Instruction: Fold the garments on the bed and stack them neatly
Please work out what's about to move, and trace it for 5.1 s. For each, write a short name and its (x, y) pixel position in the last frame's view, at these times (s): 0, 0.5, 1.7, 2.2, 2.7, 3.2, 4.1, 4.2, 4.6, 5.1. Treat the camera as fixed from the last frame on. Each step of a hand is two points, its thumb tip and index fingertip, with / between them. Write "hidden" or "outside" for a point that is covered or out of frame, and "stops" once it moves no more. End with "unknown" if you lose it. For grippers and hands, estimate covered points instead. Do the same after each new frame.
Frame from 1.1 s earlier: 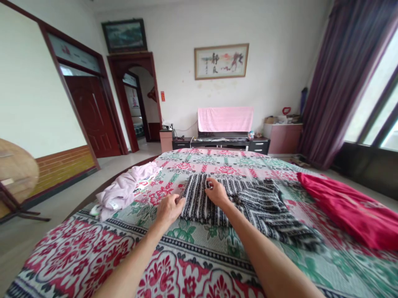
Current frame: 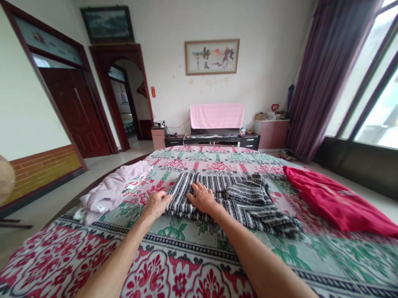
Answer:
black and white striped sweater: (225, 199) (210, 200) (208, 206) (212, 200) (212, 201) (221, 209) (223, 208) (223, 208) (223, 206) (221, 203)
left hand: (171, 195)/(164, 203) (155, 197)/(146, 204) (161, 206)/(149, 208) (156, 211)/(147, 215) (161, 202)/(160, 200) (204, 213)/(204, 211) (197, 228)/(201, 218) (192, 224)/(199, 218) (188, 208)/(196, 207) (173, 182)/(183, 176)
right hand: (188, 194)/(190, 187) (175, 196)/(176, 192) (214, 191)/(210, 189) (164, 181)/(168, 183) (174, 173)/(175, 174) (206, 177)/(208, 178) (211, 186)/(218, 179) (212, 187)/(217, 184) (214, 184)/(215, 183) (234, 172)/(232, 168)

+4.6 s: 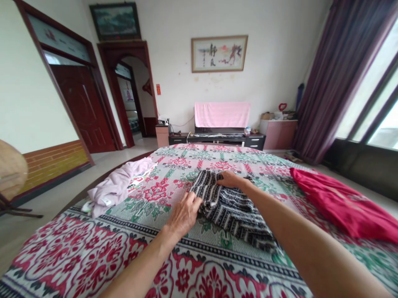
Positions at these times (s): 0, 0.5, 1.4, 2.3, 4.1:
black and white striped sweater: (227, 205) (227, 202) (222, 210) (222, 211) (214, 186)
left hand: (192, 206)/(200, 205) (178, 180)/(189, 174) (187, 195)/(192, 190) (187, 206)/(203, 203) (193, 184)/(195, 187)
right hand: (218, 183)/(219, 182) (241, 172)/(238, 168) (244, 191)/(243, 195) (242, 199)/(234, 195) unknown

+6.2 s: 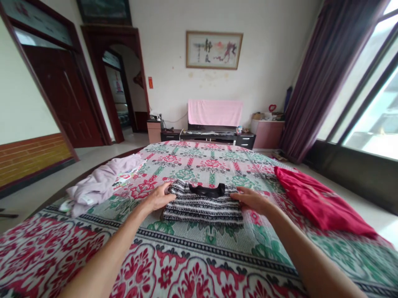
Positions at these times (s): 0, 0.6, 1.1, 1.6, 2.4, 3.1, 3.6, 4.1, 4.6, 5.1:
black and white striped sweater: (203, 204) (203, 204) (203, 206) (203, 202) (204, 206) (201, 195) (200, 197) (199, 197) (202, 197) (200, 186)
left hand: (174, 196)/(173, 183) (178, 190)/(178, 185) (173, 189)/(168, 198) unknown
right hand: (231, 195)/(231, 191) (228, 186)/(227, 183) (228, 189)/(235, 197) (229, 186)/(232, 190) (228, 194)/(231, 194) (237, 197)/(231, 196) (225, 193)/(220, 192) (199, 187)/(200, 193) (213, 201)/(203, 188) (222, 164)/(219, 160)

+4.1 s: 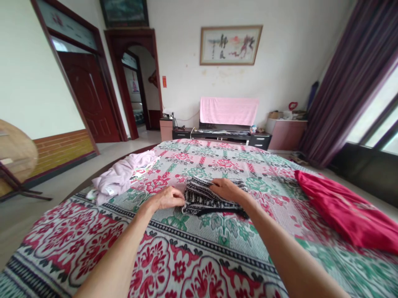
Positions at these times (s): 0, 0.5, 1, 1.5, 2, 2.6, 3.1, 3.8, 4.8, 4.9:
black and white striped sweater: (213, 197) (215, 197) (214, 186) stops
left hand: (183, 203)/(184, 204) (195, 188)/(196, 186) (192, 169)/(189, 164) (200, 203)/(199, 199) (192, 191)/(190, 193) (189, 205)/(191, 191) (183, 207)/(193, 191) (181, 208)/(192, 189) (189, 193)/(188, 194) (188, 193)/(188, 193)
right hand: (212, 187)/(213, 193) (228, 202)/(217, 188) (238, 165)/(234, 161) (216, 199)/(212, 196) (221, 186)/(217, 186) (214, 193)/(210, 195) (224, 193)/(219, 190) (226, 195)/(220, 192) (206, 203)/(201, 206) (198, 215)/(192, 206)

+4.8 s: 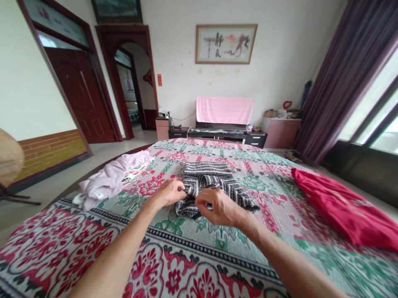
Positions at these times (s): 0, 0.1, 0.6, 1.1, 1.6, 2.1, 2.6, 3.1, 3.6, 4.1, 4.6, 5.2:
left hand: (184, 195)/(183, 195) (183, 195)/(183, 195) (186, 199)/(186, 202) (189, 198)/(184, 203) (190, 202)/(193, 199) (188, 202)/(192, 198) (187, 203)/(192, 196) (188, 194)/(190, 192) (193, 201)/(193, 189) (192, 200)/(195, 187) (196, 201)/(201, 196) (196, 202)/(202, 197)
right hand: (202, 206)/(197, 208) (194, 218)/(188, 208) (180, 240)/(176, 218) (215, 193)/(213, 183) (247, 186)/(247, 188) (216, 192)/(220, 198) (220, 188)/(219, 190) (224, 192)/(221, 191) (211, 189)/(206, 186) (202, 198)/(206, 189) (234, 192)/(229, 187) (225, 173)/(223, 176)

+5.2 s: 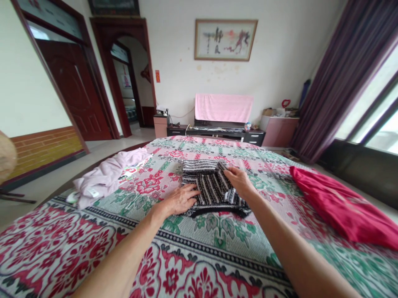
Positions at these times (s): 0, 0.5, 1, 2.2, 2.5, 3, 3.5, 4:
left hand: (195, 200)/(201, 195) (195, 199)/(201, 195) (194, 193)/(198, 175) (190, 187)/(195, 187) (189, 174)/(192, 166) (193, 165)/(193, 163) (194, 165)/(195, 161) (196, 172)/(196, 171)
right hand: (224, 171)/(222, 174) (211, 176)/(208, 175) (239, 176)/(237, 175) (212, 181)/(205, 177) (212, 183)/(205, 179) (211, 187)/(202, 181) (208, 187)/(201, 181) (223, 177)/(216, 171)

